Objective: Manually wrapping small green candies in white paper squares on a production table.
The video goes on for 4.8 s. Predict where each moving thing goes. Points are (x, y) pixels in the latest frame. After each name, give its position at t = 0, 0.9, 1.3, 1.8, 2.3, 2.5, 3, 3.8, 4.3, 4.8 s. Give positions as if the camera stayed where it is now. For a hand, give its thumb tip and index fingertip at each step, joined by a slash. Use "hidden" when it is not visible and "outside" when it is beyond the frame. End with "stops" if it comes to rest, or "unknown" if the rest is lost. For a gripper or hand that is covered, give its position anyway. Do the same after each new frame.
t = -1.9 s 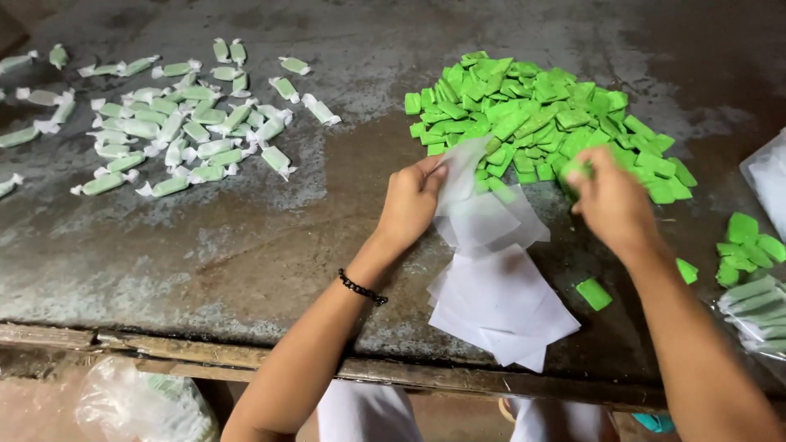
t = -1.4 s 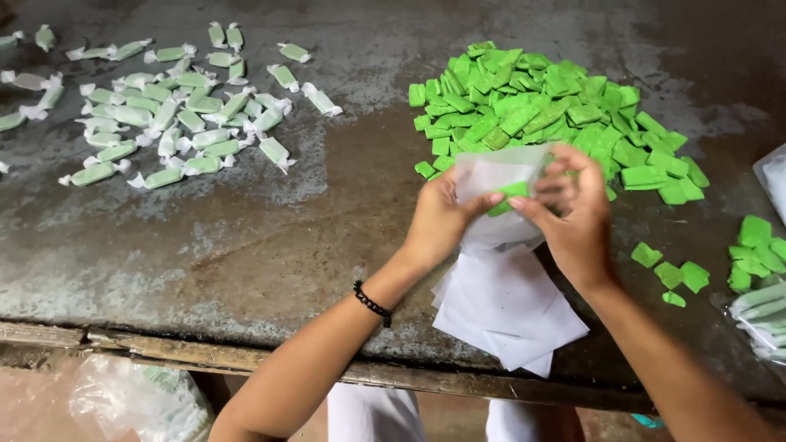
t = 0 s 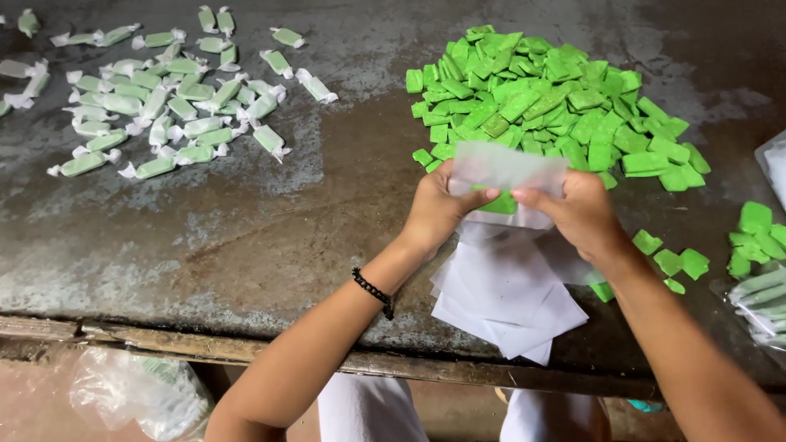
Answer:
green candy: (496, 200) (508, 187) (507, 186) (515, 187) (513, 201) (520, 192) (525, 183) (240, 89) stops
white paper wrapper: (507, 182) (515, 177) (511, 182) (528, 175) (513, 192) (520, 192) (525, 183) hidden hidden hidden
green candy: hidden hidden hidden hidden hidden hidden hidden hidden (577, 162) (499, 188)
white paper wrapper: hidden hidden hidden hidden hidden hidden hidden (538, 234) (482, 177) (495, 195)
left hand: (500, 191)/(486, 163) (503, 177)/(494, 166) (498, 175)/(486, 162) (512, 204)/(520, 176) (517, 190)/(508, 169) (519, 224)/(523, 174) (503, 194)/(511, 197) (515, 211)/(483, 161) (457, 181)/(449, 171) (505, 194)/(494, 172)
right hand: (513, 192)/(522, 188) (505, 176)/(514, 187) (507, 179)/(519, 200) (530, 188)/(532, 187) (520, 194)/(521, 177) (542, 180)/(538, 172) (554, 168)/(563, 170) (565, 223)/(564, 225) (568, 180)/(590, 162) (503, 211)/(515, 176)

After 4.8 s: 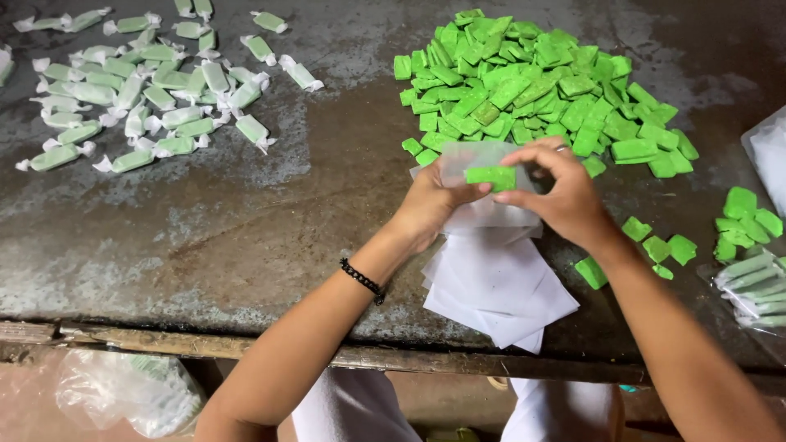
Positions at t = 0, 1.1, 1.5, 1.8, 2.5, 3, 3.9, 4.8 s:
green candy: (490, 177) (522, 156) (502, 182) (494, 178) (515, 169) (530, 196) (225, 39) (225, 39)
white paper wrapper: (486, 184) (521, 152) (505, 167) (495, 166) (517, 169) (531, 196) hidden hidden
green candy: hidden hidden hidden hidden hidden hidden (557, 134) (504, 172)
white paper wrapper: hidden hidden hidden hidden hidden hidden (453, 142) (513, 176)
left hand: (496, 182)/(484, 161) (456, 184)/(463, 102) (506, 185)/(506, 169) (486, 170)/(462, 129) (504, 189)/(505, 155) (511, 220)/(501, 219) (446, 157)/(443, 139) (499, 170)/(493, 156)
right hand: (494, 200)/(506, 164) (542, 162)/(538, 152) (527, 178)/(517, 168) (534, 152)/(535, 150) (539, 156)/(541, 160) (531, 180)/(547, 171) (580, 141)/(580, 137) (519, 164)/(528, 166)

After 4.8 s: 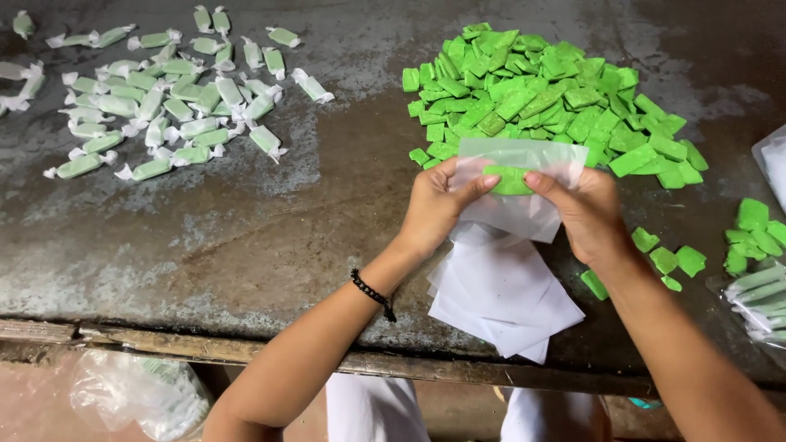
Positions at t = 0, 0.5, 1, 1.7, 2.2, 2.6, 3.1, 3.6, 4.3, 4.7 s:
green candy: (507, 180) (525, 168) (511, 182) (515, 181) (520, 199) (418, 126) (284, 32) stops
white paper wrapper: (516, 184) (530, 171) (509, 180) (517, 181) (521, 198) hidden hidden hidden hidden hidden
green candy: hidden hidden hidden hidden hidden hidden hidden (521, 174) (494, 182) (498, 185)
white paper wrapper: hidden hidden hidden hidden hidden (490, 209) (487, 207) (465, 176) (496, 190) (504, 189)
left hand: (501, 179)/(496, 165) (452, 180)/(466, 141) (495, 183)/(478, 183) (500, 198)/(509, 162) (498, 216)/(466, 219) (446, 151)/(423, 144) (459, 213)/(431, 190) (453, 174)/(452, 161) (497, 181)/(489, 163) (485, 176)/(474, 144)
right hand: (522, 173)/(531, 175) (540, 174)/(534, 153) (542, 181)/(539, 135) (543, 172)/(541, 164) (536, 220)/(530, 186) (574, 149)/(575, 144) (511, 191)/(517, 187) (535, 174)/(526, 161) (509, 185)/(512, 183) (506, 188)/(510, 181)

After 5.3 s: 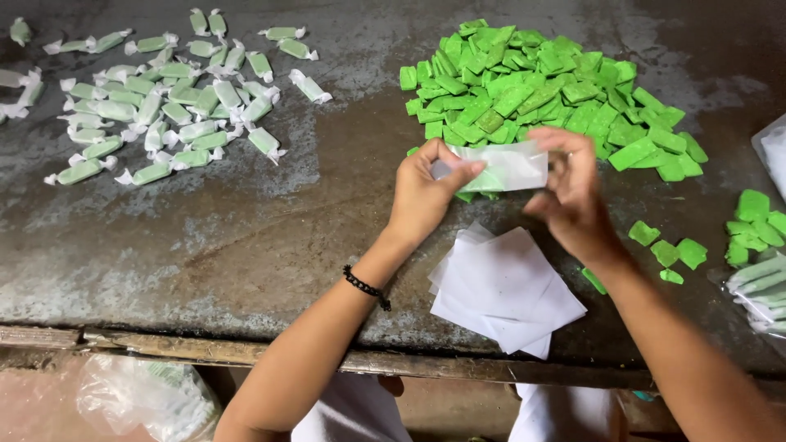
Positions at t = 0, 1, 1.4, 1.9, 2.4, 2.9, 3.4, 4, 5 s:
green candy: (484, 179) (517, 177) (526, 201) (325, 170) (89, 133) stops
white paper wrapper: (494, 168) (517, 178) (527, 201) hidden hidden hidden hidden hidden hidden
green candy: hidden hidden hidden hidden hidden (524, 180) (500, 179) (513, 172) (504, 183)
white paper wrapper: hidden hidden hidden (496, 269) (489, 229) (452, 176) (493, 179) (512, 169) (504, 183)
left hand: (484, 166)/(462, 168) (505, 200)/(508, 171) (513, 216)/(501, 218) (496, 274)/(474, 238) (466, 208)/(473, 207) (451, 172)/(432, 149) (496, 181)/(478, 161) (441, 150)/(451, 157) (505, 200)/(506, 180)
right hand: (527, 205)/(542, 147) (543, 166)/(546, 166) (529, 188)/(542, 190) (501, 194)/(487, 182) (630, 171)/(633, 171) (517, 186)/(512, 179) (519, 168)/(518, 163) (533, 174)/(535, 165) (533, 182)/(534, 172)

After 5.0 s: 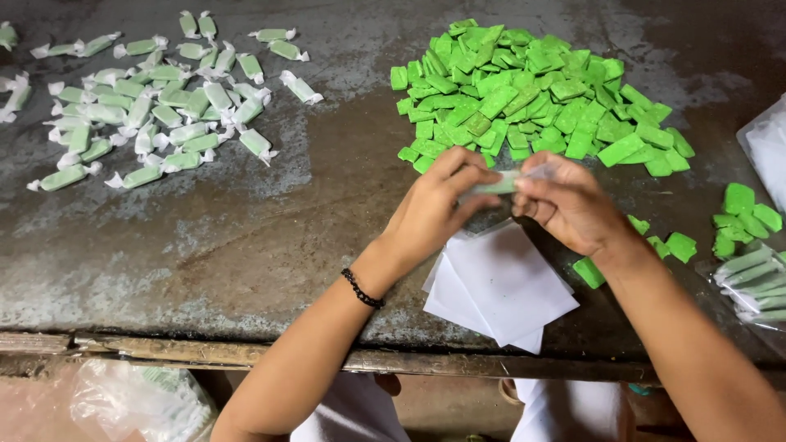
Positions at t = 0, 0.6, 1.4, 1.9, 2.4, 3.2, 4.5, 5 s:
green candy: (496, 183) (509, 178) (275, 164) (121, 155) stops
green candy: hidden hidden hidden (539, 150) (490, 174) (498, 170) (499, 178) (493, 193)
white paper wrapper: hidden hidden (484, 214) (489, 192) (488, 183) (503, 174) (506, 169) (495, 177)
left hand: (498, 200)/(498, 180) (491, 192)/(490, 180) (482, 202)/(479, 199) (467, 195)/(461, 190) (482, 173)/(479, 170) (493, 178)/(480, 159) (501, 197)/(502, 165) (494, 187)/(462, 130)
right hand: (526, 182)/(526, 172) (537, 167)/(541, 168) (501, 182)/(476, 162) (540, 162)/(550, 138) (498, 176)/(547, 136) (497, 172)/(502, 165) (516, 177)/(515, 168) (505, 191)/(529, 123)

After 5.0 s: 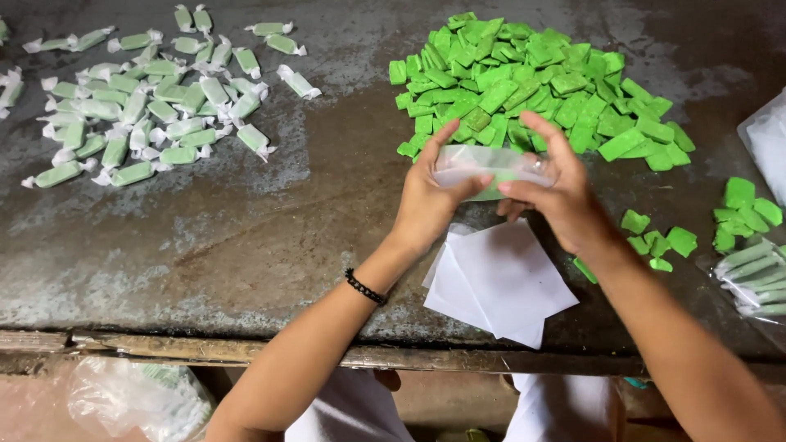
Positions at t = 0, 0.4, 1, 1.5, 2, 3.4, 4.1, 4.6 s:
green candy: (491, 188) (500, 183) (505, 170) (296, 150) outside stops
green candy: hidden hidden hidden hidden (577, 142) (501, 164) (514, 166) (492, 193)
white paper wrapper: hidden hidden hidden (503, 277) (509, 240) (503, 167) (519, 161) (497, 178)
left hand: (492, 183)/(460, 124) (492, 193)/(493, 180) (480, 160)/(478, 188) (400, 114)/(376, 89) (471, 215)/(477, 220) (478, 162)/(479, 158) (513, 204)/(497, 122) (495, 181)/(478, 152)
right hand: (503, 186)/(528, 117) (506, 192)/(517, 176) (537, 159)/(542, 158) (577, 135)/(584, 126) (562, 153)/(576, 126) (535, 152)/(542, 154) (526, 158)/(532, 150) (510, 188)/(518, 127)

